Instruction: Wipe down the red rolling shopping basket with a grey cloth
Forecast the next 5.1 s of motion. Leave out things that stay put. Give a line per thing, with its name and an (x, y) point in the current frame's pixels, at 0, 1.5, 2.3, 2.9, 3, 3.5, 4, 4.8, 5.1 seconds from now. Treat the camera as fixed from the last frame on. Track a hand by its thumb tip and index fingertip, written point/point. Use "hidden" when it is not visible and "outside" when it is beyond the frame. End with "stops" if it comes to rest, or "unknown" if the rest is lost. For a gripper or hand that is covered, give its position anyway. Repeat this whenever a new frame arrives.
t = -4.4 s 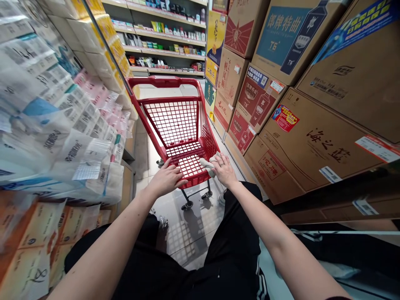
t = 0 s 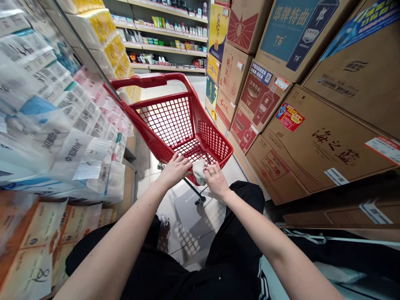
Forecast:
grey cloth: (200, 170) (201, 168) (215, 164) (214, 162) (216, 162) (214, 160) (213, 160) (201, 157) (213, 158)
left hand: (192, 172)/(191, 168) (195, 168)/(196, 162) (186, 151)/(187, 149) (178, 156)/(182, 147) (172, 154)/(176, 145) (180, 152)/(180, 152) (177, 154)/(175, 154) (177, 155)/(175, 153) (164, 150)/(161, 150)
right hand: (204, 177)/(203, 171) (202, 178)/(204, 170) (214, 167)/(218, 163) (213, 168)/(215, 161) (217, 168)/(219, 162) (213, 162)/(217, 158) (218, 166)/(217, 163) (208, 163)/(205, 160) (218, 164)/(216, 159)

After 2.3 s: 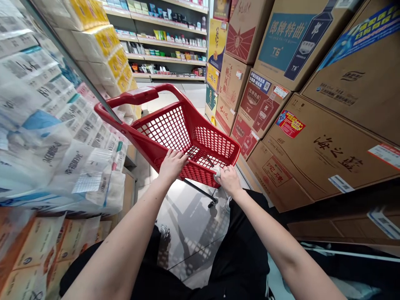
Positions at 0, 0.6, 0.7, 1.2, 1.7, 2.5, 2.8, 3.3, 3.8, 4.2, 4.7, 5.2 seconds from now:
red rolling shopping basket: (181, 143) (178, 146) (178, 148) (181, 149) (180, 149) stops
grey cloth: (218, 173) (216, 171) (219, 171) (217, 169) (216, 169) (204, 167) (215, 168) (201, 164) (220, 160) (195, 160) (226, 161) (220, 161)
left hand: (189, 161)/(189, 159) (181, 167)/(185, 158) (175, 165)/(179, 155) (183, 163)/(183, 163) (180, 165)/(178, 164) (180, 166)/(178, 164) (167, 162)/(164, 161) (170, 163)/(165, 163) (177, 161)/(172, 163) (177, 163)/(174, 165) (179, 164)/(177, 165) (174, 163)/(174, 165)
right hand: (217, 176)/(221, 172) (216, 178)/(218, 170) (220, 178)/(222, 171) (216, 171)/(219, 167) (221, 175)/(220, 173) (211, 173)/(208, 170) (221, 173)/(219, 169) (209, 174)/(202, 166) (227, 164)/(224, 157) (204, 166)/(200, 157) (227, 168)/(228, 159) (221, 169)/(221, 164)

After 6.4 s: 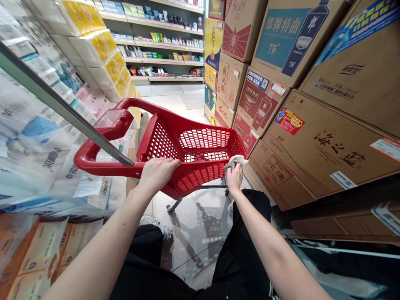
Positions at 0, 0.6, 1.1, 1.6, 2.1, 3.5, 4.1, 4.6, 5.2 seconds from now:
red rolling shopping basket: (178, 153) (178, 153) (174, 152) (175, 152) (177, 152) (180, 152) (183, 151) (184, 153) (186, 152)
grey cloth: (235, 163) (225, 160) (211, 164) (195, 170) (190, 175) (196, 162) (209, 159) (180, 164) (175, 162)
left hand: (174, 166)/(176, 167) (173, 165)/(167, 167) (178, 166)/(173, 168) (177, 165)/(174, 168) (178, 165)/(175, 167) (177, 165)/(181, 161) (144, 163)/(141, 159) (148, 163)/(142, 166) (158, 163)/(151, 166)
right hand: (231, 168)/(235, 163) (222, 166)/(224, 159) (210, 168)/(209, 163) (193, 178)/(192, 174) (193, 180)/(191, 176) (204, 161)/(199, 155) (214, 155)/(211, 151) (187, 163)/(183, 156) (179, 166)/(178, 154)

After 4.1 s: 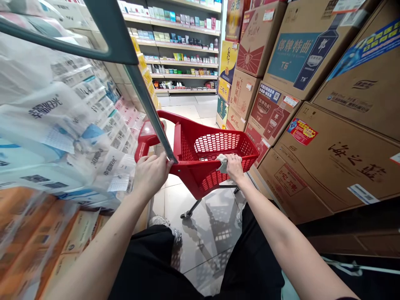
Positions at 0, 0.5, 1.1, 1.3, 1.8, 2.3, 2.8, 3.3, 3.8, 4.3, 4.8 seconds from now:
red rolling shopping basket: (201, 155) (202, 156) (205, 156) (206, 156) (205, 153) (205, 153) (207, 150) (211, 146) stops
grey cloth: (223, 163) (198, 167) (194, 164) (201, 167) (203, 163) (205, 166) (203, 173) (217, 171) (213, 181) (215, 170) (212, 169)
left hand: (171, 163)/(168, 160) (174, 163)/(168, 166) (183, 164)/(175, 166) (182, 165)/(175, 167) (184, 164)/(173, 167) (188, 165)/(176, 168) (195, 162)/(189, 161) (204, 160)/(198, 159) stops
right hand: (228, 160)/(225, 156) (204, 166)/(201, 160) (198, 168)/(197, 157) (205, 166)/(203, 161) (208, 155)/(206, 157) (210, 172)/(207, 164) (201, 172)/(211, 165) (209, 176)/(219, 169) (213, 181)/(217, 175) (211, 171)/(219, 163) (219, 167)/(217, 163)

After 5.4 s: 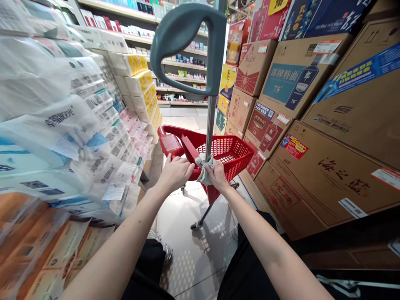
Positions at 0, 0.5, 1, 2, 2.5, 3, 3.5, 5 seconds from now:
red rolling shopping basket: (211, 159) (210, 159) (208, 159) (209, 160) (209, 160) (208, 160) (209, 158) (219, 160)
grey cloth: (205, 168) (196, 146) (198, 151) (197, 139) (196, 143) (196, 168) (196, 165) (226, 163)
left hand: (195, 167)/(191, 172) (188, 166)/(185, 175) (189, 166)/(186, 176) (185, 167)/(186, 173) (186, 165)/(183, 176) (174, 161)/(180, 153) (177, 162)/(182, 153) (213, 176)/(211, 180)
right hand: (207, 166)/(206, 165) (201, 139)/(201, 137) (202, 145)/(203, 142) (201, 132)/(203, 126) (202, 132)/(201, 133) (196, 167)/(199, 162) (196, 162)/(200, 157) (228, 162)/(229, 159)

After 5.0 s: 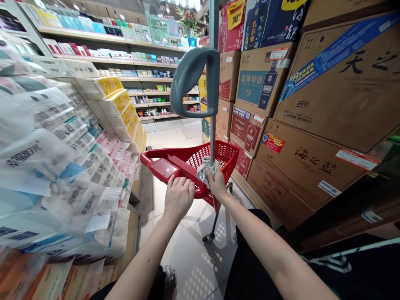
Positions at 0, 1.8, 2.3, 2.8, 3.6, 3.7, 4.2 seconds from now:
red rolling shopping basket: (199, 169) (189, 171) (190, 170) (190, 169) (190, 170) (189, 169) (185, 171)
grey cloth: (207, 171) (213, 192) (213, 193) (214, 193) (195, 182) (192, 181) (191, 180)
left hand: (194, 186)/(194, 190) (185, 185)/(185, 192) (186, 186)/(186, 193) (185, 186)/(186, 192) (181, 184)/(183, 189) (181, 184)/(182, 189) (182, 185)/(185, 186)
right hand: (208, 170)/(209, 166) (208, 199)/(206, 193) unknown

